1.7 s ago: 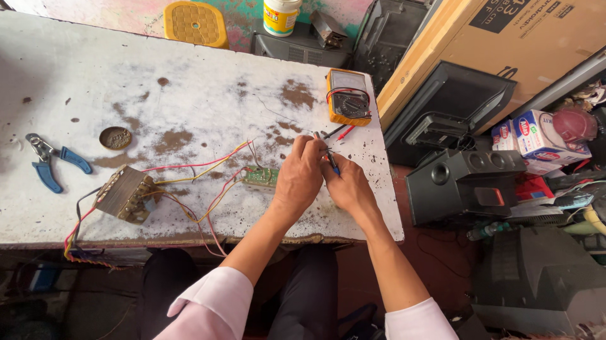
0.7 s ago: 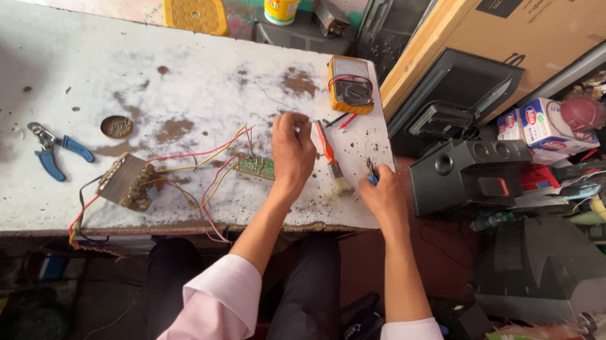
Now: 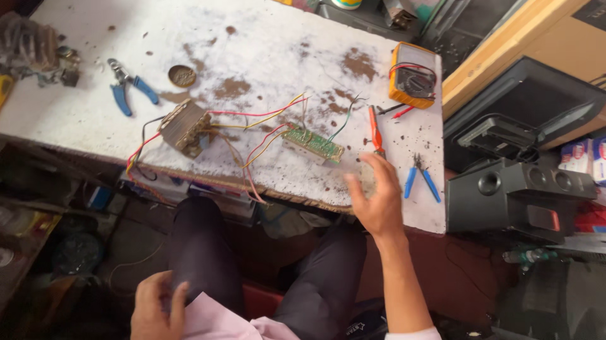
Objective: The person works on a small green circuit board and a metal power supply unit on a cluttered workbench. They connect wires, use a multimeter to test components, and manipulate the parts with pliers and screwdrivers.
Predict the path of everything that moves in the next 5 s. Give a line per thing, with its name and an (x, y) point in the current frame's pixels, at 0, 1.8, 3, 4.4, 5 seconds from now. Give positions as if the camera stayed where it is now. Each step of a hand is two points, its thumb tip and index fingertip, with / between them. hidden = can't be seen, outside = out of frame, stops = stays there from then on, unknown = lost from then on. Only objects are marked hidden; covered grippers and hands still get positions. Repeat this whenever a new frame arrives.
left hand: (190, 282)/(173, 268) (206, 276)/(204, 248) (225, 256)/(204, 220) (215, 256)/(194, 222) (208, 255)/(186, 223)
right hand: (356, 176)/(368, 155) (317, 249)/(348, 228) (306, 164)/(309, 128) (274, 230)/(274, 223) (238, 165)/(245, 155)

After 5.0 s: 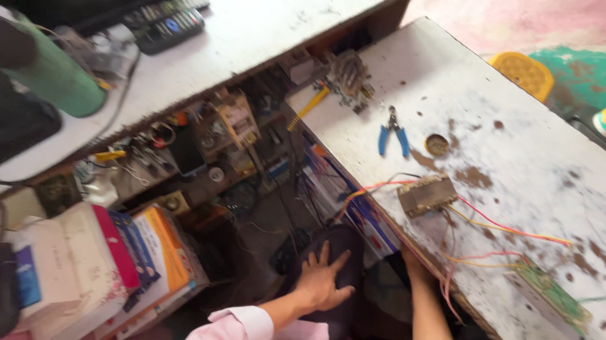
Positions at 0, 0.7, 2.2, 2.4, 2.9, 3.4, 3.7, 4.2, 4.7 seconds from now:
wooden tool drawer: hidden (380, 244) (380, 240) (383, 242) (383, 254) (378, 261) (376, 261) (376, 259) (380, 242)
small yellow screwdriver: hidden hidden hidden hidden hidden (378, 263) (378, 261) (378, 260) outside
left hand: (350, 292)/(347, 250) (351, 289)/(349, 250) (350, 287)/(352, 256) (375, 281)/(369, 259) (367, 264)/(370, 267) (356, 285)/(361, 285) (358, 279)/(365, 282) (362, 281)/(365, 282) (383, 225)/(391, 227)
right hand: (409, 230)/(420, 224) (386, 268)/(396, 266) (406, 272)/(409, 268) (401, 285)/(409, 275) (378, 298)/(390, 288) (386, 313)/(385, 304) (360, 254)/(364, 243) (393, 274)/(390, 268) outside

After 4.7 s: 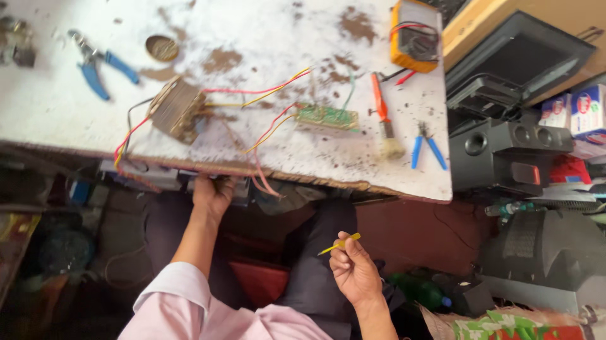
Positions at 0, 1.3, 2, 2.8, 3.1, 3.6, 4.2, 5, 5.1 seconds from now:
small yellow screwdriver: (341, 244) (334, 127) (346, 136) (353, 195) (360, 144) (335, 127) stops
left hand: (209, 160)/(218, 156) (238, 232)/(214, 199) (233, 224)/(220, 207) (305, 180)/(307, 188) (225, 197)/(229, 205) (217, 226)/(206, 231) (229, 228)/(197, 204) stops
right hand: (352, 240)/(343, 237) (321, 115)/(329, 114) (326, 123)/(334, 120) (332, 188)/(342, 182) (340, 134)/(348, 130) (318, 115)/(324, 110) stops

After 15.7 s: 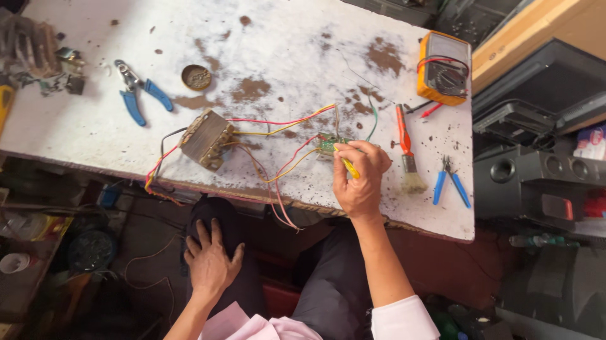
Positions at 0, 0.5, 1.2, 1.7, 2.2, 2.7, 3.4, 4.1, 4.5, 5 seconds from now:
small yellow screwdriver: (348, 165) (348, 165) (348, 165) (351, 163) (350, 163) (344, 164) (405, 169) (398, 184) stops
left hand: (242, 247)/(212, 220) (243, 246)/(213, 219) (243, 246)/(213, 219) (241, 248)/(209, 220) (241, 249)/(210, 221) (242, 248)/(213, 220) (240, 251)/(214, 222) (256, 269)/(231, 233) (310, 296)/(300, 250) (330, 284)/(325, 236)
right hand: (335, 154)/(339, 153) (335, 154)/(340, 154) (335, 155)/(340, 155) (336, 155)/(339, 152) (335, 155)/(339, 153) (336, 156)/(340, 151) (408, 186)/(414, 185) (425, 243)/(425, 248) (353, 282)/(363, 263) (363, 271)/(382, 252)

